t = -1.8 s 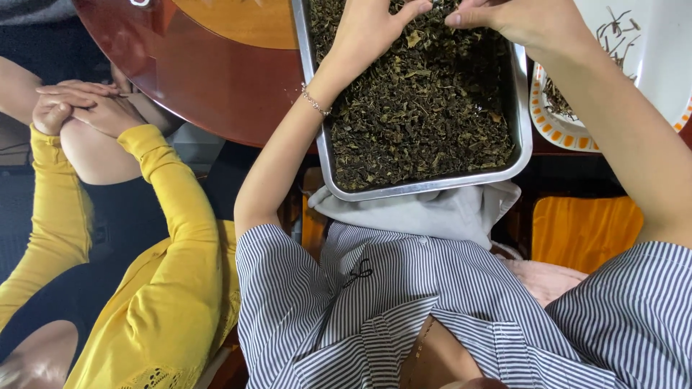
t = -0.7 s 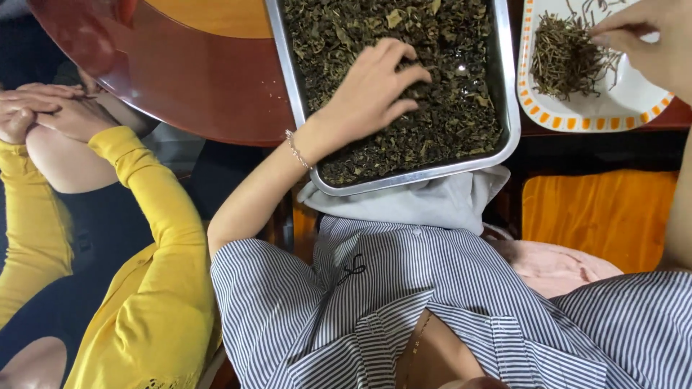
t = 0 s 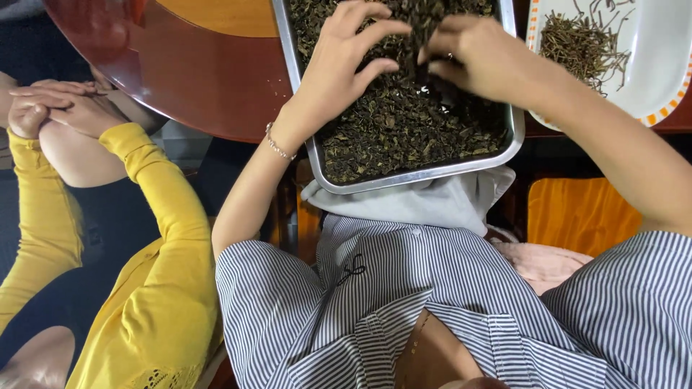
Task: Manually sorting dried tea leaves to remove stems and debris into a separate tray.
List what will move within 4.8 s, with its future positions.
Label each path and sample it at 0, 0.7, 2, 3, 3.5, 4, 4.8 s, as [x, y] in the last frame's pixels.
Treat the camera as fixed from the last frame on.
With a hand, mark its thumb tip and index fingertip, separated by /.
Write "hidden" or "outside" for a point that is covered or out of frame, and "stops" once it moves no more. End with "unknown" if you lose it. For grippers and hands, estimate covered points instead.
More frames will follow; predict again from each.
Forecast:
left hand: [400, 63]/[405, 28] [376, 117]/[379, 76] [388, 92]/[380, 93] [369, 121]/[357, 104] [376, 112]/[366, 109] [410, 126]/[406, 119] [384, 5]/outside
right hand: [435, 69]/[427, 61] [398, 111]/[401, 97] [577, 40]/[571, 26] unknown

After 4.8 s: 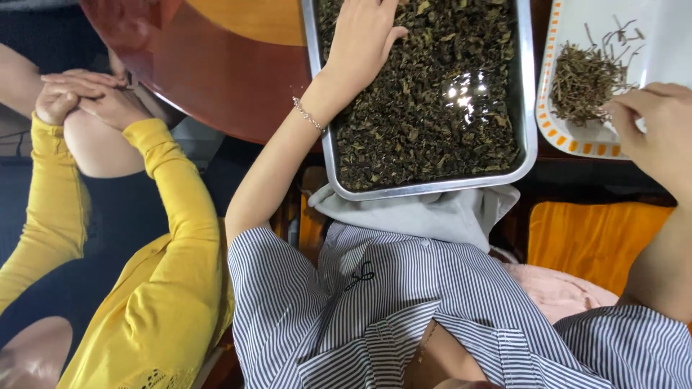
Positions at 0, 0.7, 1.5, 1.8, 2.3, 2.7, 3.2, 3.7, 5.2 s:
left hand: [408, 26]/outside [427, 128]/[436, 41] [397, 99]/[403, 47] [399, 84]/[406, 56] [393, 80]/[402, 58] [394, 82]/[405, 40] [408, 91]/[419, 71] [410, 88]/[416, 74] [406, 79]/[402, 81]
right hand: [617, 99]/[614, 113] [450, 86]/outside [422, 76]/[412, 49] [441, 51]/[434, 32] [455, 66]/[442, 51] [434, 66]/[425, 55] [442, 71]/[429, 59] [444, 58]/[442, 57] [413, 80]/[414, 76]

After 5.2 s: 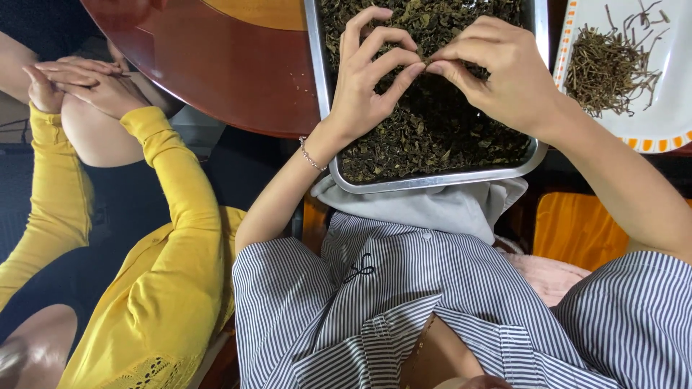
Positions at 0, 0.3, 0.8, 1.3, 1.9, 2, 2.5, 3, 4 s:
left hand: [422, 65]/[418, 66] [420, 64]/[415, 66] [419, 65]/[417, 67] [432, 75]/[424, 67] [403, 42]/[402, 48] [400, 40]/[399, 44] [398, 44]/[393, 35] [392, 46]/[391, 37] [394, 62]/[400, 39]
right hand: [429, 65]/[430, 60] [431, 63]/[428, 71] [434, 67]/[431, 78] [437, 77]/[436, 85] [448, 50]/[442, 51] [448, 56]/[441, 52] [457, 90]/[448, 83] [413, 59]/[417, 41] [403, 67]/[411, 54]

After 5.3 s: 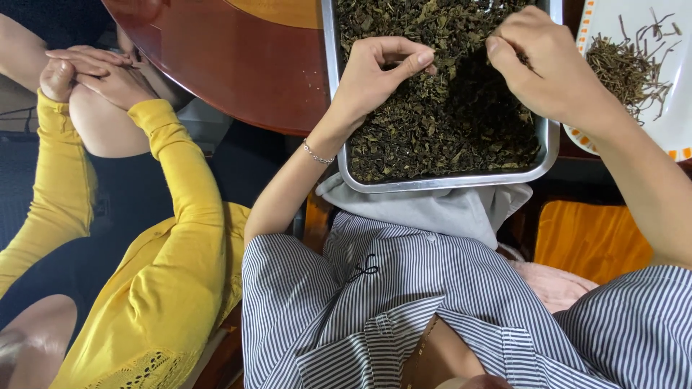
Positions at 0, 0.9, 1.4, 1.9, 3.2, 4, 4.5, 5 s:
left hand: [433, 57]/[437, 59] [433, 54]/[428, 57] [442, 29]/[437, 23] [442, 32]/[437, 26] [468, 60]/[468, 39] [484, 53]/[480, 49] [463, 89]/[470, 38] [444, 60]/[448, 52]
right hand: [491, 41]/[515, 70] [549, 84]/[548, 98] [605, 78]/[629, 73] [472, 28]/[460, 29] [485, 29]/[486, 39] [488, 56]/[492, 66] [550, 61]/[546, 73] [581, 68]/[610, 79]

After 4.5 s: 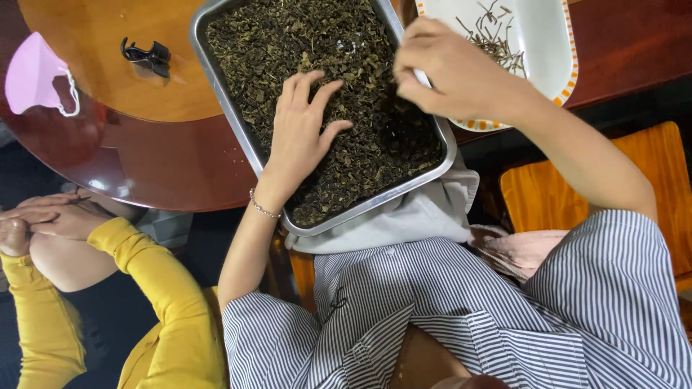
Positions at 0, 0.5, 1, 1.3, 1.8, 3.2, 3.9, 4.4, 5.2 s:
handful of dried tea leaves: hidden hidden hidden hidden hidden [338, 88] [327, 90] [328, 83] [320, 97]
left hand: [352, 121]/[338, 82] [327, 105]/[328, 97] [313, 94]/[318, 88] [319, 98]/[320, 87] [327, 98]/[322, 96] [313, 62]/[343, 65] [310, 63]/[337, 60] [292, 56]/[339, 40] [284, 57]/[341, 66]
right hand: [400, 80]/[405, 89] [441, 70]/[467, 70] [327, 119]/[315, 84] [336, 108]/[330, 89] [351, 136]/[324, 76] [327, 105]/[310, 83] [327, 70]/[309, 63] [339, 67]/[334, 63] [329, 93]/[329, 85]

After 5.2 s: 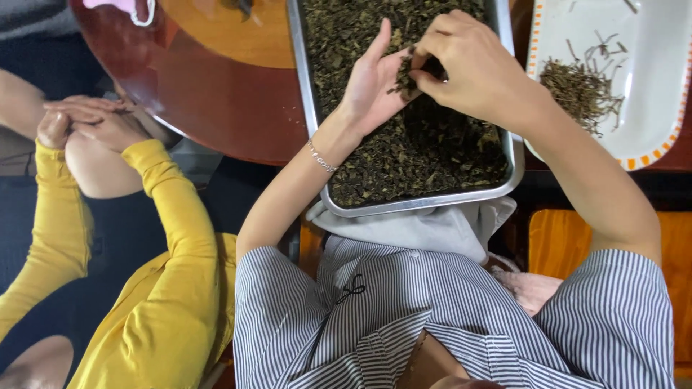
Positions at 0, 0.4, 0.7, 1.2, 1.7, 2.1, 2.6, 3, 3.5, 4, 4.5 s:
handful of dried tea leaves: [409, 73] [411, 77] [410, 82] [414, 66] [411, 65] [408, 58] [412, 60] [412, 56] [420, 60] [424, 69] [423, 76]
left hand: [387, 20]/[443, 47] [393, 20]/[453, 44] [408, 31]/[435, 51] [430, 69]/[443, 44] [409, 39]/[439, 26] [396, 28]/[435, 17] [398, 27]/[439, 20] [404, 22]/[443, 17] [437, 63]/[448, 31] [424, 39]/[455, 39] [442, 69]/[454, 65]
right hand: [417, 73]/[419, 65] [418, 68]/[419, 65] [414, 75]/[405, 56] [426, 73]/[430, 70] [457, 51]/[448, 49] [587, 53]/[594, 52] [426, 72]/[442, 59] [435, 63]/[442, 54] [448, 56]/[458, 57] [489, 43]/[497, 50] [453, 68]/[457, 60]

